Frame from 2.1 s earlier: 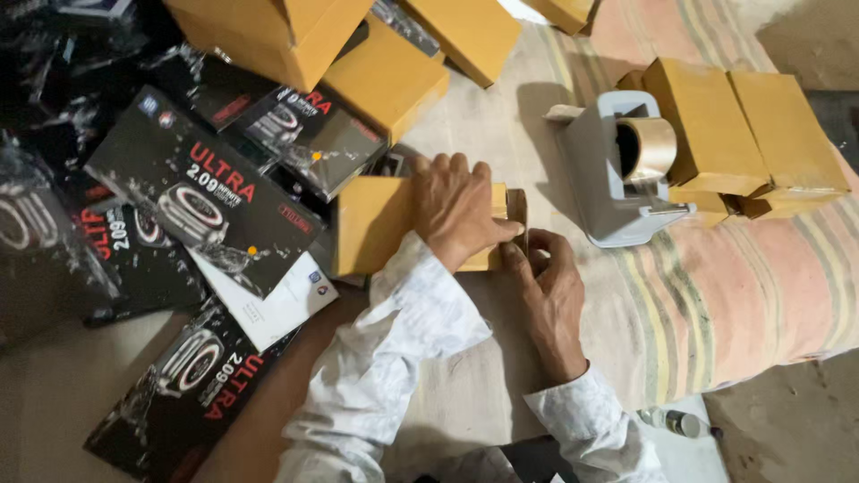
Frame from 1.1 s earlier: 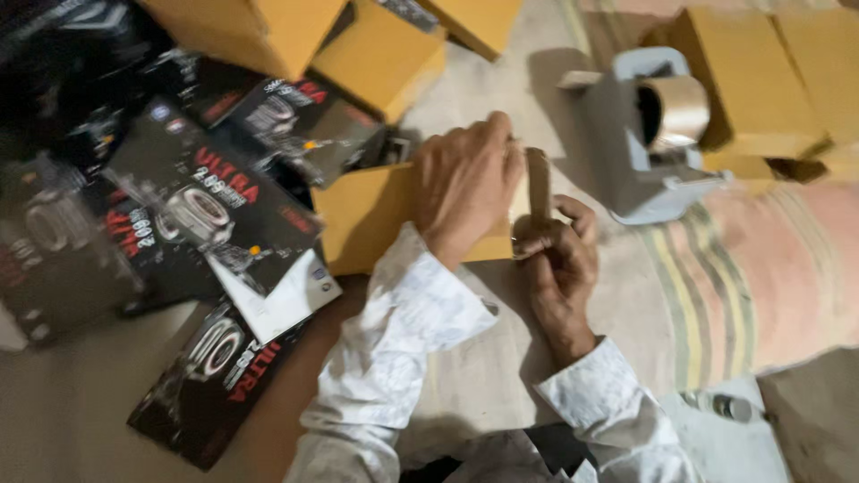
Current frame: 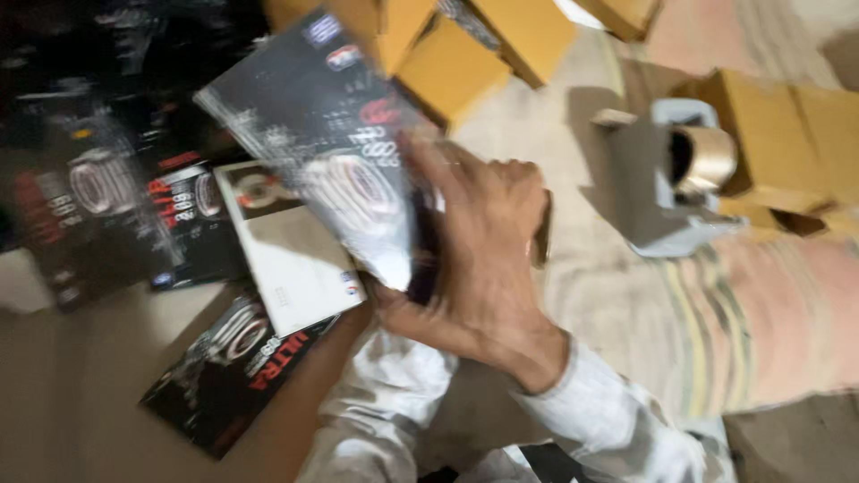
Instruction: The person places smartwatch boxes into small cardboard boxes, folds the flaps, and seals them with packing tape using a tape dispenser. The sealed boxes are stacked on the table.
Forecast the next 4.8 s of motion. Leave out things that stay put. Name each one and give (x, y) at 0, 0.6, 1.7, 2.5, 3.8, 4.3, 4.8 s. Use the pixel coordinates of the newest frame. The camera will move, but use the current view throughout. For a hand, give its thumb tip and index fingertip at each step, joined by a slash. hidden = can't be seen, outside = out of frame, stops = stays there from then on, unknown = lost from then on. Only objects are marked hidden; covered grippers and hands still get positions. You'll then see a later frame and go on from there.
small brown cardboard box: (455, 228) (434, 231) (440, 233) (603, 211) (583, 195) stops
black smartwatch box: (329, 154) (598, 289) (553, 246) (596, 213) (573, 175) hidden hidden
left hand: (514, 207)/(498, 207) (552, 185)/(526, 182) (562, 162)/(536, 176) (587, 173)/(569, 156) (553, 150)/(538, 119) (546, 156)/(572, 138) (564, 140)/(576, 138)
right hand: (398, 291)/(437, 143) (597, 360)/(656, 282) (547, 282)/(588, 177) (681, 197)/(654, 180) (640, 177)/(631, 147) (658, 178)/(628, 154) (642, 175)/(627, 162)

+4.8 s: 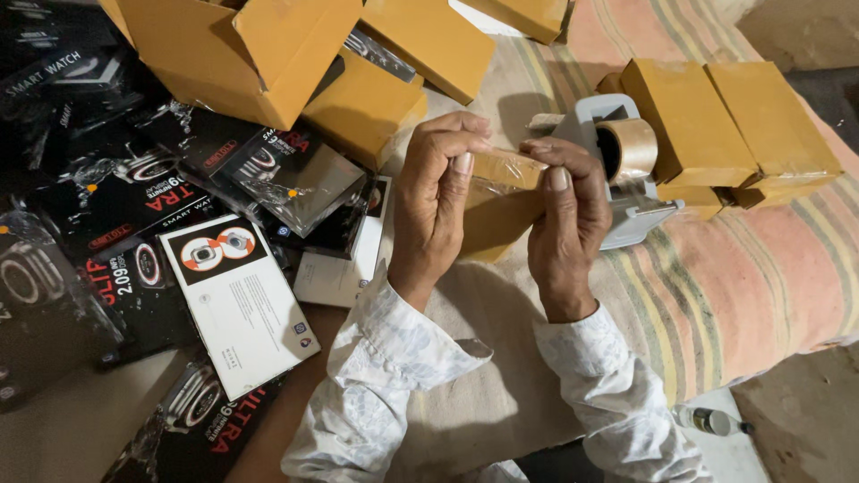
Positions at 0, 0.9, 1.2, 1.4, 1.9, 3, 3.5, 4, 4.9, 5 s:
small brown cardboard box: (501, 201) (503, 205) (499, 207) (505, 176) (465, 235) (468, 223) (454, 226) (450, 243) (459, 236) (459, 231)
strip of clear packing tape: hidden hidden hidden hidden hidden (642, 210) (604, 223) (610, 265) (509, 210) (512, 204)
left hand: (469, 151)/(483, 146) (489, 172)/(496, 156) (500, 183)/(499, 157) (520, 216)/(530, 139) (504, 264)/(538, 215) (581, 235)/(542, 198) (546, 242)/(529, 201) (527, 268)/(495, 181) (505, 270)/(482, 177) (503, 266)/(478, 171)
right hand: (559, 169)/(544, 158) (541, 184)/(544, 171) (528, 198)/(530, 171) (533, 183)/(549, 158) (644, 242)/(647, 243) (662, 226)/(663, 251) (611, 233)/(609, 253) (617, 276)/(620, 295) (515, 223)/(562, 214) (517, 187)/(550, 188)

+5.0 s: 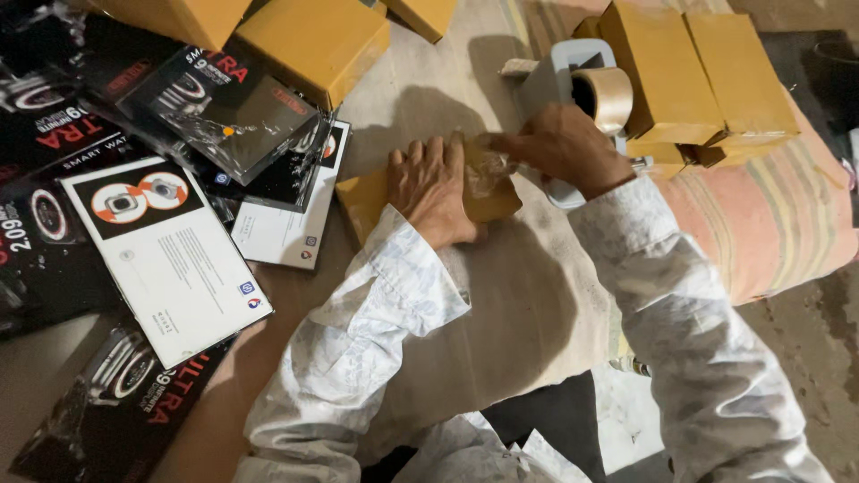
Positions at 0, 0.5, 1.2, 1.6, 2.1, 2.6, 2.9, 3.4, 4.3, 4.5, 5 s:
small brown cardboard box: (429, 196) (472, 163) (476, 210) (474, 215) (471, 219) (478, 230) (490, 234) (433, 201) (435, 187) stops
strip of clear packing tape: (487, 169) (500, 149) (492, 166) (489, 170) (474, 176) (469, 204) (444, 187) (412, 166) hidden hidden hidden
left hand: (475, 236)/(454, 130) (531, 196)/(440, 86) (516, 176)/(468, 145) (501, 170)/(458, 167) (473, 166)/(440, 160) (430, 152)/(418, 122) (519, 206)/(497, 168) (401, 126)/(390, 116) (398, 142)/(374, 140) (402, 141)/(376, 140) (417, 145)/(397, 141)
right hand: (495, 151)/(528, 154) (512, 217)/(527, 162) (506, 183)/(536, 148) (501, 176)/(528, 157) (512, 171)/(534, 150) (490, 182)/(503, 163) (549, 175)/(532, 153) (491, 162)/(491, 191) (489, 186)/(515, 152) (450, 174)/(506, 149) (444, 151)/(474, 141)

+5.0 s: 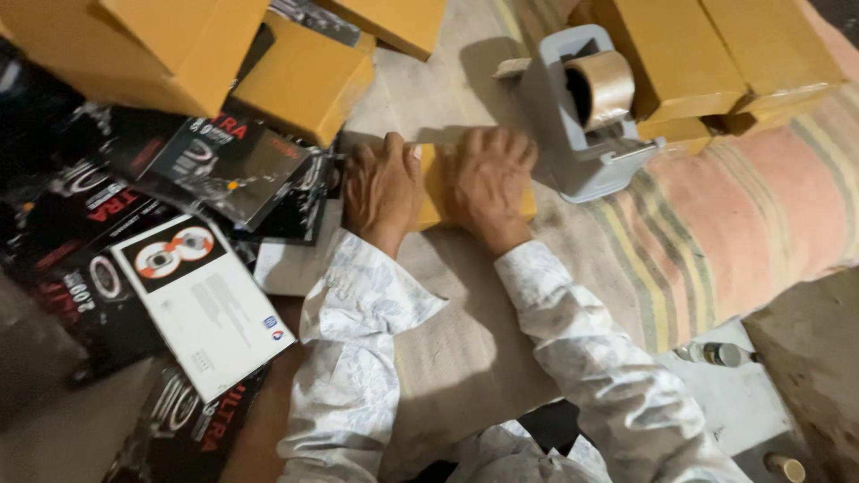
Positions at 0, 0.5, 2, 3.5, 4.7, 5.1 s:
small brown cardboard box: (443, 185) (453, 184) (462, 173) (471, 201) (454, 187) (453, 186)
left hand: (416, 151)/(398, 150) (455, 180)/(422, 126) (404, 131)/(391, 138) (428, 155)/(402, 183) (421, 160)/(407, 154) (428, 159)/(402, 154)
right hand: (443, 152)/(473, 136) (465, 173)/(487, 126) (508, 130)/(533, 115) (545, 154)/(546, 143) (491, 142)/(502, 137) (467, 145)/(502, 132)

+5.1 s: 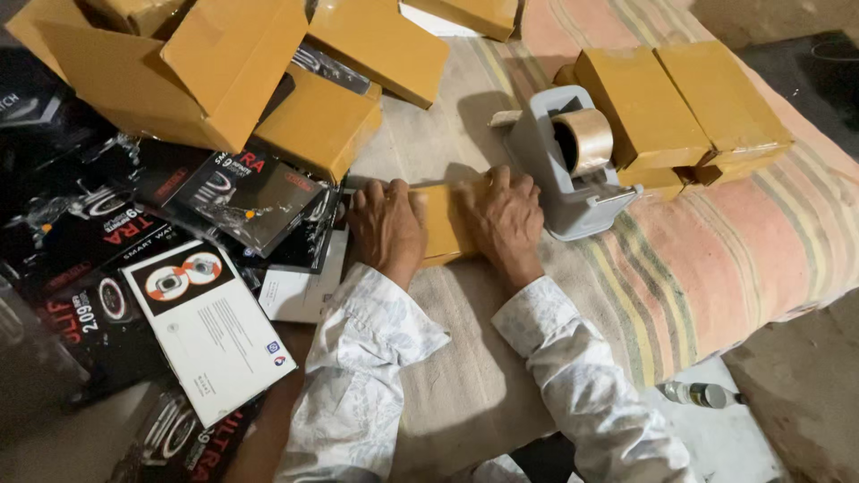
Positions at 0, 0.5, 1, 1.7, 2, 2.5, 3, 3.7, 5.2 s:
small brown cardboard box: (448, 223) (468, 212) (467, 244) (462, 246) (463, 250) (492, 272) (751, 81) (722, 84) hidden
left hand: (425, 197)/(401, 193) (411, 185)/(402, 203) (443, 231)/(429, 206) (440, 215)/(421, 216) (432, 221)/(416, 218) (415, 188)/(414, 196) (441, 208)/(434, 214) (451, 222)/(440, 225) (420, 202)/(421, 198)
right hand: (461, 186)/(493, 175) (530, 187)/(540, 173) (492, 220)/(512, 192) (492, 198)/(505, 193) (480, 211)/(508, 192) (546, 233)/(548, 224) (826, 108)/(798, 132) (782, 100)/(835, 107) (337, 124)/(331, 130)

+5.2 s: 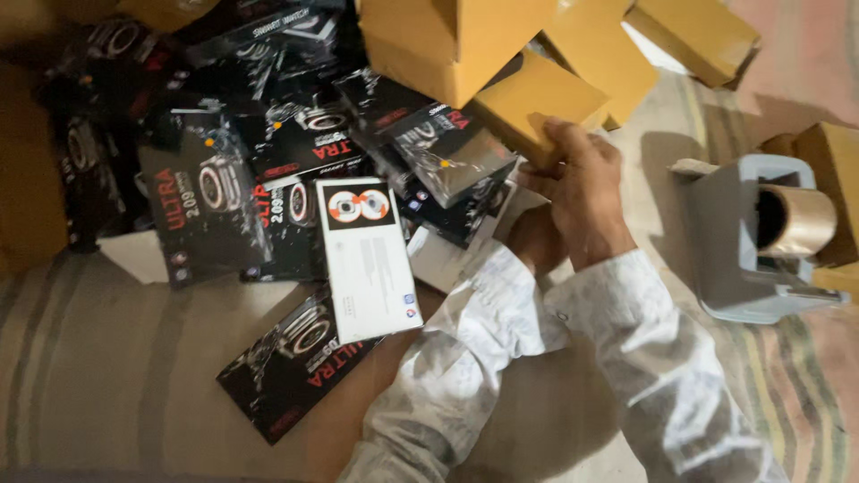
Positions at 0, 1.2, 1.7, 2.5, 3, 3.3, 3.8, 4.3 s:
small brown cardboard box: (540, 107) (619, 263) (665, 265) (661, 265) (665, 221) (646, 240) (675, 253) (664, 264)
black smartwatch box with white back: (368, 258) (368, 258) (368, 258) (361, 257) (528, 235) (569, 296) (699, 318) outside
left hand: (577, 221)/(576, 217) (596, 291)/(631, 264) (670, 275)/(684, 211) (625, 222)/(642, 224) (604, 215)/(618, 224) (624, 219)/(643, 219) (642, 233)/(661, 249) (655, 239)/(665, 250)
right hand: (563, 121)/(545, 125) (725, 288)/(780, 207) (713, 278)/(737, 277) (398, 311)/(382, 258) (702, 339)/(715, 302) (739, 361)/(775, 299) outside outside

